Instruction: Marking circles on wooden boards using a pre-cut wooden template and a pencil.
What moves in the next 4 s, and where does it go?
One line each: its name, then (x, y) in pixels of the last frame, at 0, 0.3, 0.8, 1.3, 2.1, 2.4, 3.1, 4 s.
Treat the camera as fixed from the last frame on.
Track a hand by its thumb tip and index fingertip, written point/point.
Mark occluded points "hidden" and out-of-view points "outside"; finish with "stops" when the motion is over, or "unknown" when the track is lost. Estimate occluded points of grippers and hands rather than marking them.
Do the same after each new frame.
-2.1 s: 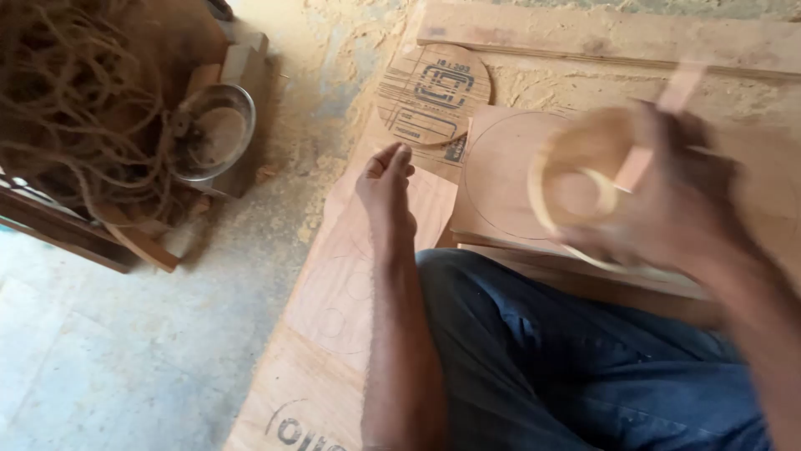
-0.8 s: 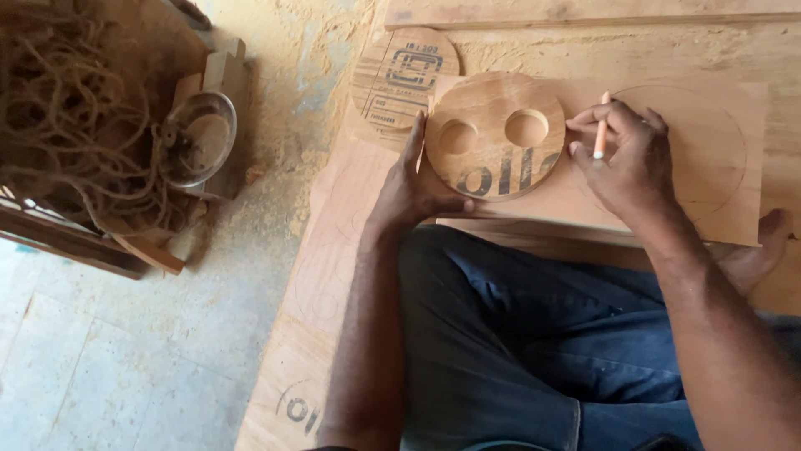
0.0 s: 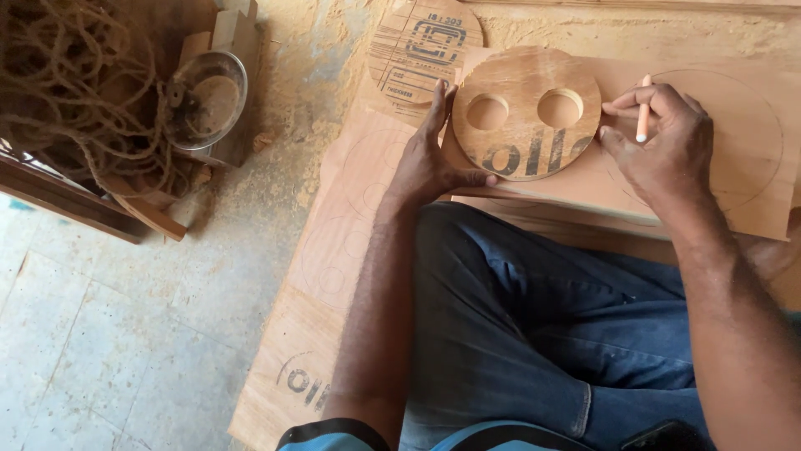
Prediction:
round wooden template with two holes: (526, 114) (527, 113) (527, 115) (513, 113) (507, 119) (496, 114) (483, 118) (494, 115)
pale orange pencil: (643, 109) (644, 111) (645, 111) (732, 71) (533, 84) (479, 98) (462, 114) (549, 74)
left hand: (497, 186)/(434, 79) (497, 188)/(435, 81) (497, 187)/(433, 82) (492, 169)/(423, 73) (508, 165)/(432, 65) (509, 165)/(424, 68) (502, 162)/(415, 68) (496, 167)/(412, 65)
right hand: (604, 135)/(619, 115) (604, 136)/(619, 115) (604, 134)/(621, 116) (675, 85)/(703, 47) (509, 85)/(516, 94) (454, 108)/(467, 102) (447, 122)/(452, 115) (526, 82)/(533, 105)

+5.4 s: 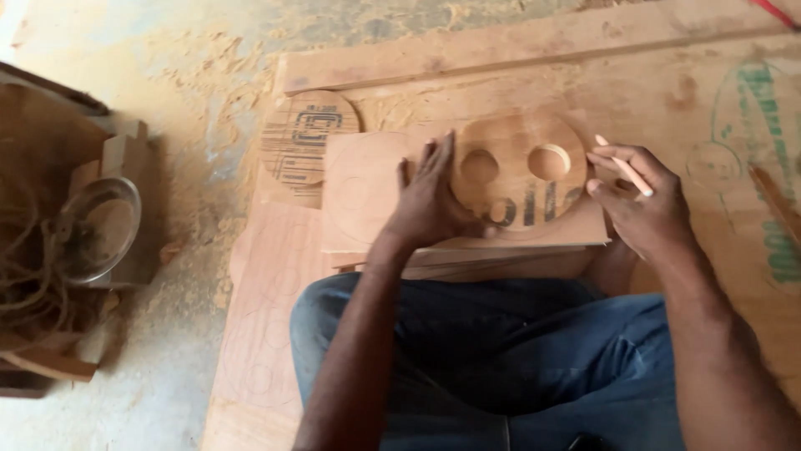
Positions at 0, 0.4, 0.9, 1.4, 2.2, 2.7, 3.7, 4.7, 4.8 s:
round wooden template with two holes: (518, 169) (533, 171) (527, 176) (529, 175) (529, 173) (527, 171) (502, 183) stops
pale orange pencil: (625, 167) (643, 167) (642, 171) (645, 169) (646, 169) (642, 165) (545, 152) (518, 152) (498, 157)
right hand: (590, 186)/(598, 155) (604, 189)/(617, 156) (598, 193)/(611, 160) (599, 192)/(614, 166) (602, 191)/(614, 159) (600, 190)/(610, 156) (522, 151)/(532, 160) (488, 158)/(507, 170) (471, 169)/(490, 165)

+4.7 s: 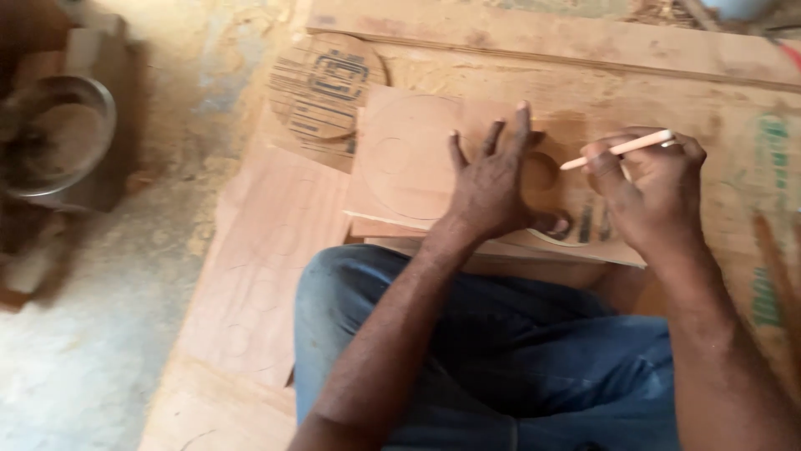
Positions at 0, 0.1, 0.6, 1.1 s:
pale orange pencil: (617, 149) (588, 151) (575, 130) (631, 171)
right hand: (584, 150)/(593, 166) (555, 157)/(573, 157) (550, 157)/(565, 179) (604, 171)/(607, 155)

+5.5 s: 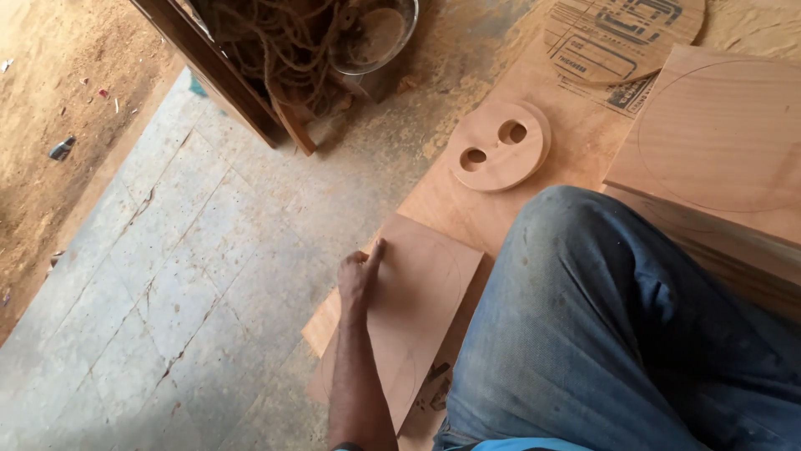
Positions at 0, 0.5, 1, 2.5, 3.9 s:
round wooden template with two holes: hidden hidden outside (771, 167) (767, 165)
rectangular wooden board with pencilled circles: (400, 319) (397, 268) stops
left hand: (380, 238)/(371, 262) (425, 196)/(391, 180) (574, 145)/(558, 140) (673, 216)/(677, 101) (674, 217)/(665, 91)

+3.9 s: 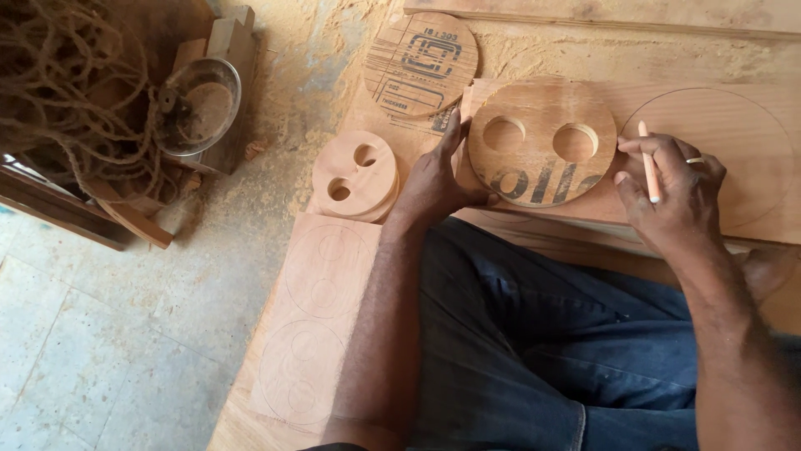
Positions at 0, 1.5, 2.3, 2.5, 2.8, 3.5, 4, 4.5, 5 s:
round wooden template with two holes: (542, 143) (497, 148) (494, 147) (495, 145) (499, 145) (503, 140) (658, 142) (719, 142) (721, 142)
pale orange pencil: (648, 162) (483, 103) (544, 116) (542, 122) (555, 114) (707, 131) (783, 156) outside outside
left hand: (498, 205)/(452, 107) (488, 193)/(424, 91) (497, 194)/(424, 88) (496, 193)/(427, 89) (499, 192)/(430, 88) (492, 195)/(436, 84) (626, 203)/(575, 85) (641, 214)/(630, 88) (644, 211)/(620, 75)
right hand: (620, 178)/(631, 157) (467, 124)/(490, 136) (518, 122)/(536, 120) (514, 129)/(525, 135) (534, 131)/(564, 147) (681, 132)/(675, 116) (750, 175)/(764, 139) outside outside

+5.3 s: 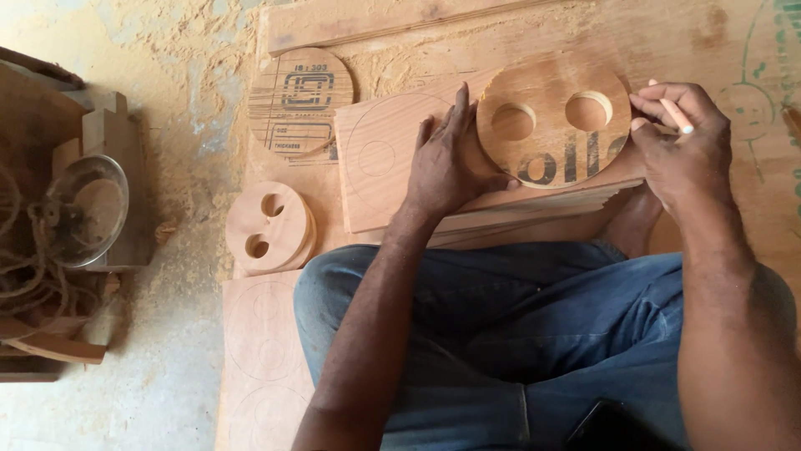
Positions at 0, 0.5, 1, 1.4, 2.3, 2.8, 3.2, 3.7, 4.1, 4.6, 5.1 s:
round wooden template with two holes: (553, 120) (553, 120) (553, 119) (552, 121) (547, 122) (543, 133) (544, 126) (548, 127) (549, 125) (538, 127) (530, 130)
pale orange pencil: (672, 108) (670, 108) (671, 108) (671, 109) (670, 110) (705, 107) (664, 116) (667, 118) (671, 117) (545, 104) (524, 85)
left hand: (519, 192)/(456, 85) (521, 192)/(455, 86) (521, 192)/(455, 86) (521, 193)/(453, 88) (514, 194)/(444, 86) (520, 194)/(455, 89) (523, 198)/(476, 96) (526, 195)/(478, 101) stops
right hand: (636, 122)/(642, 98) (635, 122)/(642, 98) (637, 123)/(646, 97) (637, 125)/(645, 97) (631, 128)/(640, 100) (660, 121)/(677, 90) (624, 124)/(640, 98) (620, 130)/(638, 104) (623, 128)/(642, 99) (522, 104)/(527, 103) (510, 104)/(532, 126)

